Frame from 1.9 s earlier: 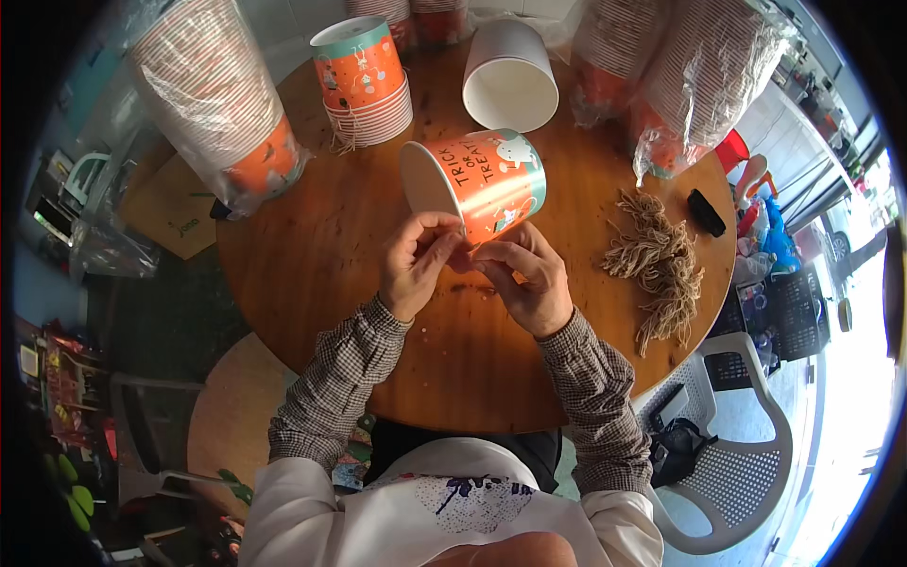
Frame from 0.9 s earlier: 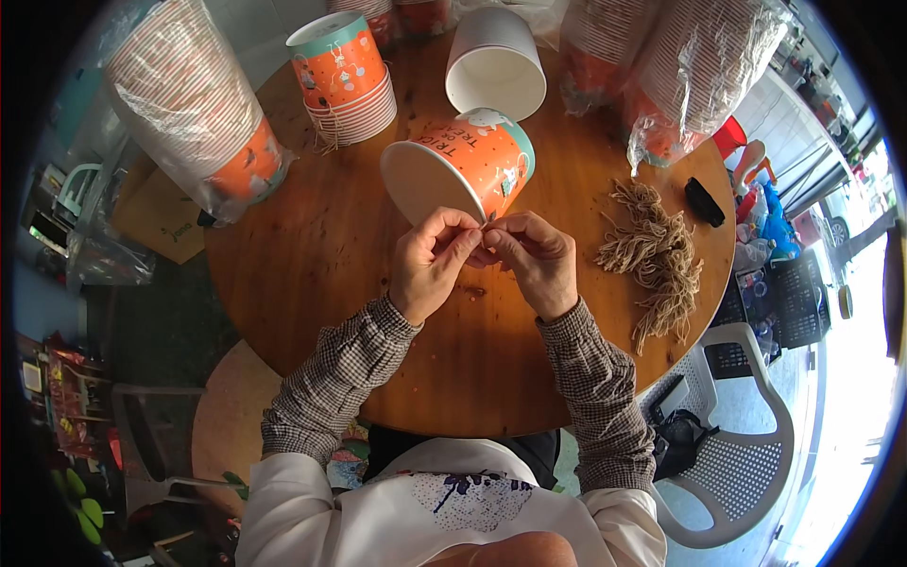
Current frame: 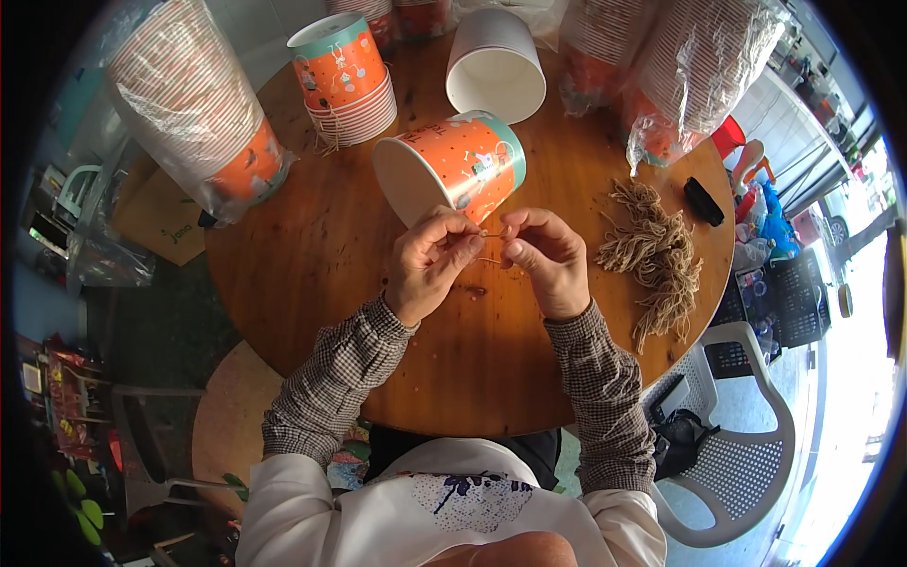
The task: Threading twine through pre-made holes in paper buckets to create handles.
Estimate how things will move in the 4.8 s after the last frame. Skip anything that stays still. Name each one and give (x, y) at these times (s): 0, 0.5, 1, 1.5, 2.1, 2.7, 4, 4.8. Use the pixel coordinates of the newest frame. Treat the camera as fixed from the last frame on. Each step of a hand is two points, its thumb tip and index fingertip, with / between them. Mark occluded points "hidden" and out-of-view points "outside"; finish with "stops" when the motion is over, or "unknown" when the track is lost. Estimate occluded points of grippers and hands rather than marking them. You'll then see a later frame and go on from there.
orange Halloween paper bucket: (451, 169) (451, 169) (458, 171) (461, 174) (473, 177) (479, 173) stops
right hand: (513, 239)/(511, 216) (507, 239)/(511, 239) (504, 234)/(507, 238) (513, 241)/(519, 237) (521, 227)/(527, 221) (536, 225)/(544, 222) (489, 246)/(494, 246) (492, 248)/(495, 241)

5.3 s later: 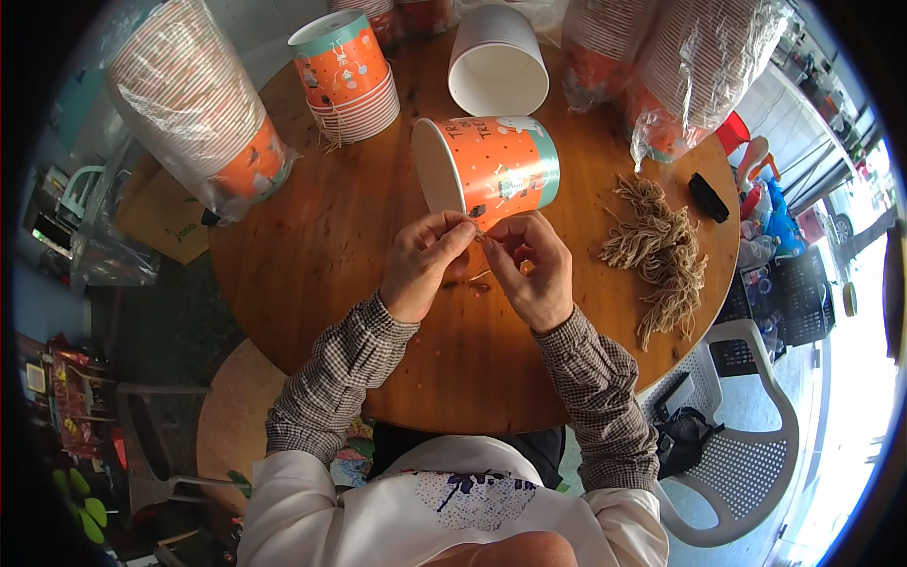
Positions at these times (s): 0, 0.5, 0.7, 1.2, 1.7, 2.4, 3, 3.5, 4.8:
orange Halloween paper bucket: (485, 170) (485, 172) (487, 171) (485, 172) (482, 179) (479, 168) (461, 184) (498, 236) (471, 226)
strand of twine: (479, 241) (483, 241) (485, 242) (499, 241) (505, 240) (501, 247) (532, 246) (552, 237) (505, 264)
left hand: (468, 222)/(474, 230) (464, 220)/(479, 233) (470, 224)/(482, 233) (482, 237)/(485, 234) (486, 252)/(481, 250) (491, 252)/(493, 235) (435, 219)/(448, 213) (479, 292)/(486, 285) (479, 333)/(512, 332)
right hand: (490, 245)/(499, 237) (493, 243)/(497, 232) (497, 239)/(500, 231) (521, 229)/(527, 222) (524, 223)/(529, 221) (508, 242)/(511, 232) (622, 246)/(633, 233) (606, 212)/(612, 199) (563, 272)/(545, 281)

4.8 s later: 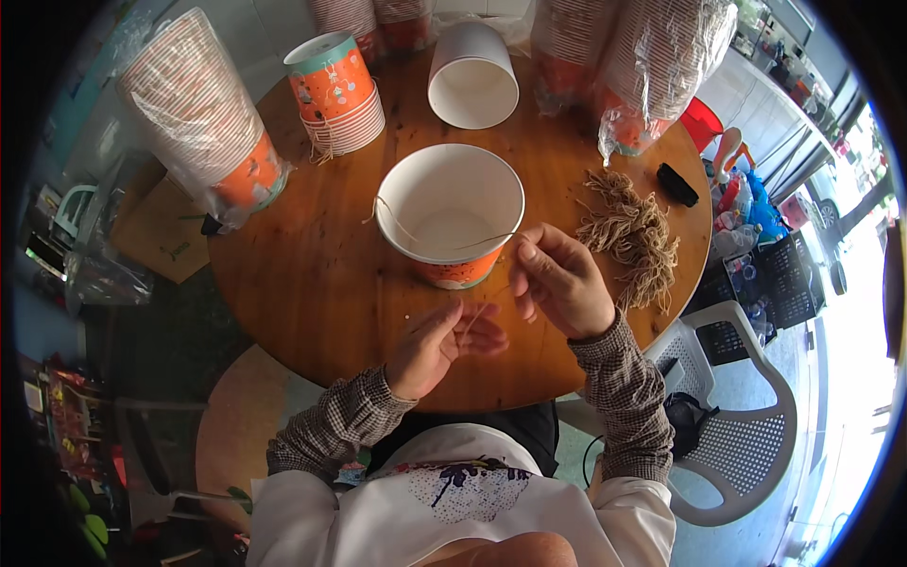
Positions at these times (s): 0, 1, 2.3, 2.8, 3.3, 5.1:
orange Halloween paper bucket: (451, 213) (451, 213) (447, 195) (446, 171) (440, 175) (450, 192)
strand of twine: (482, 241) (494, 264) (495, 174) (486, 146) (483, 161) (500, 162)
left hand: (463, 308)/(493, 307) (455, 327)/(454, 339) (411, 240)/(418, 220) (433, 217)/(434, 195) (442, 246)/(441, 255) (445, 170)/(445, 161)
right hand: (532, 244)/(518, 255) (489, 339)/(488, 339) (618, 152)/(610, 156) (505, 205)/(499, 208) (475, 239)/(472, 238) (462, 261)/(466, 252)

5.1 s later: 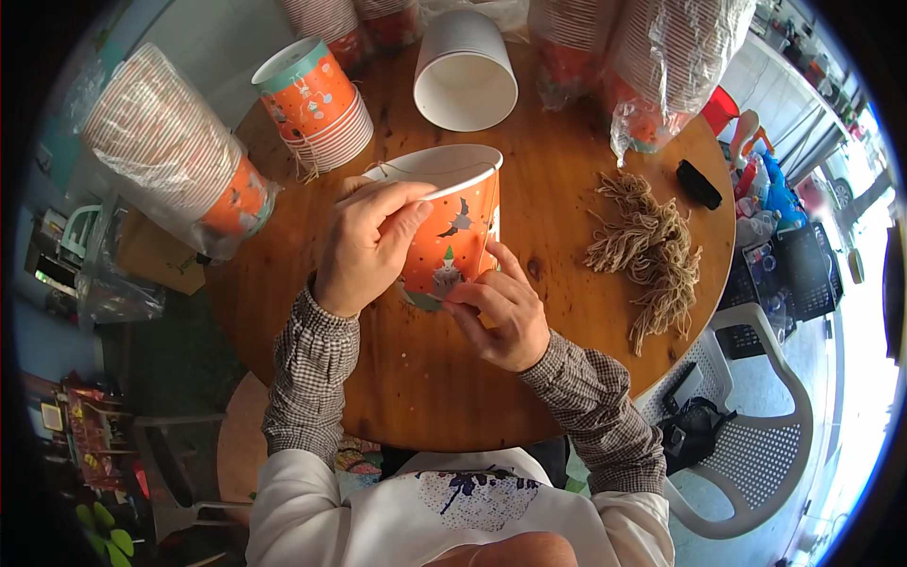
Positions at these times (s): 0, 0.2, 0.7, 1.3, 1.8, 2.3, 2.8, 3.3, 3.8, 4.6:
orange Halloween paper bucket: (439, 224) (459, 221) (461, 215) (456, 211) (456, 212) (448, 220) (405, 219) (403, 214) (404, 217) (417, 220)
strand of twine: (496, 184) (519, 184) (518, 185) (510, 187) (511, 190) (514, 193) (477, 193) (472, 185) (474, 187) (483, 180)
left hand: (428, 204)/(427, 192) (452, 196)/(454, 186) (476, 216)/(466, 213) (485, 226)/(473, 225) (489, 235)/(475, 235) (457, 217)/(447, 215) (459, 263)/(456, 241) (444, 256)/(430, 256) (449, 265)/(433, 262) (443, 237)/(453, 216)
right hand: (457, 303)/(460, 295) (475, 292)/(476, 285) (470, 301)/(472, 290) (472, 301)/(467, 289) (471, 301)/(466, 292) (492, 284)/(494, 275) (483, 257)/(478, 257) (474, 253)/(472, 255) (463, 254)/(467, 257) (470, 253)/(474, 255)

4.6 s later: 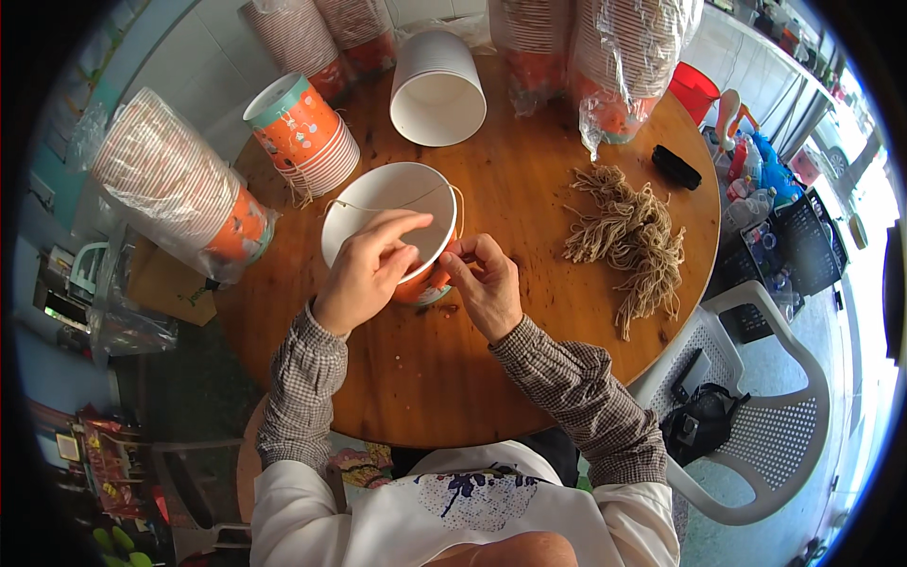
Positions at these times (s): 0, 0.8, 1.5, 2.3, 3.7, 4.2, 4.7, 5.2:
orange Halloween paper bucket: (393, 231) (397, 225) (375, 253) (429, 246) (451, 268) (457, 274) stops
strand of twine: (451, 189) (457, 185) (416, 207) (420, 216) (438, 268) (447, 267) (503, 241) (501, 246)
left hand: (414, 243)/(422, 223) (427, 228)/(432, 230) (422, 248)/(423, 250) (424, 275)/(431, 279) (403, 275)/(409, 276) (400, 274)/(420, 279) (399, 276)/(414, 279) (399, 273)/(400, 263)
right hand: (446, 257)/(451, 259) (452, 256)/(458, 250) (439, 265)/(434, 247) (437, 242)/(430, 226) (438, 295)/(431, 284) (424, 306)/(409, 298) (429, 284)/(428, 273) (435, 289)/(436, 277)

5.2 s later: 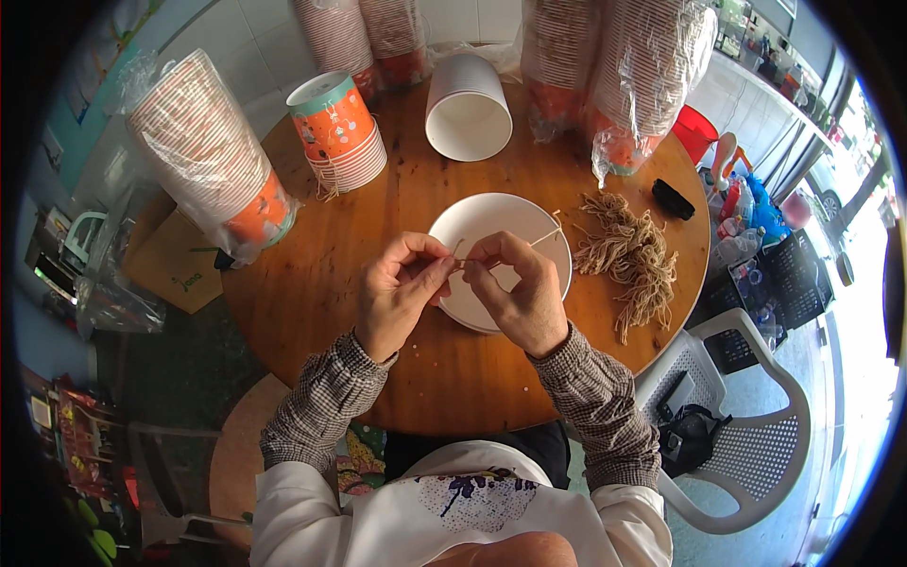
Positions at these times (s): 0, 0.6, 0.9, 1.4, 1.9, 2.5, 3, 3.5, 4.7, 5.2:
orange Halloween paper bucket: (499, 262) (491, 267) (489, 267) (486, 275) (489, 275) (497, 275) (496, 268) (490, 253) (317, 95) (328, 105)
strand of twine: (536, 241) (533, 230) (526, 231) (455, 268) (449, 269) (515, 240) (531, 263) (510, 195) (340, 123) (346, 137)
left hand: (445, 255)/(446, 247) (440, 256)/(452, 263) (435, 252)/(451, 260) (434, 269)/(438, 268) (405, 261)/(412, 266) (463, 279)/(455, 270) (459, 306)/(449, 307) (462, 308)/(460, 300) (315, 135)/(317, 139) (319, 95)/(303, 73)
right hand: (475, 272)/(477, 263) (470, 263)/(468, 253) (464, 269)/(463, 256) (475, 267)/(475, 262) (478, 274)/(481, 269) (484, 286)/(481, 271) (599, 233)/(596, 220) (556, 313)/(551, 304) (522, 231)/(517, 224) (519, 234)/(513, 224)

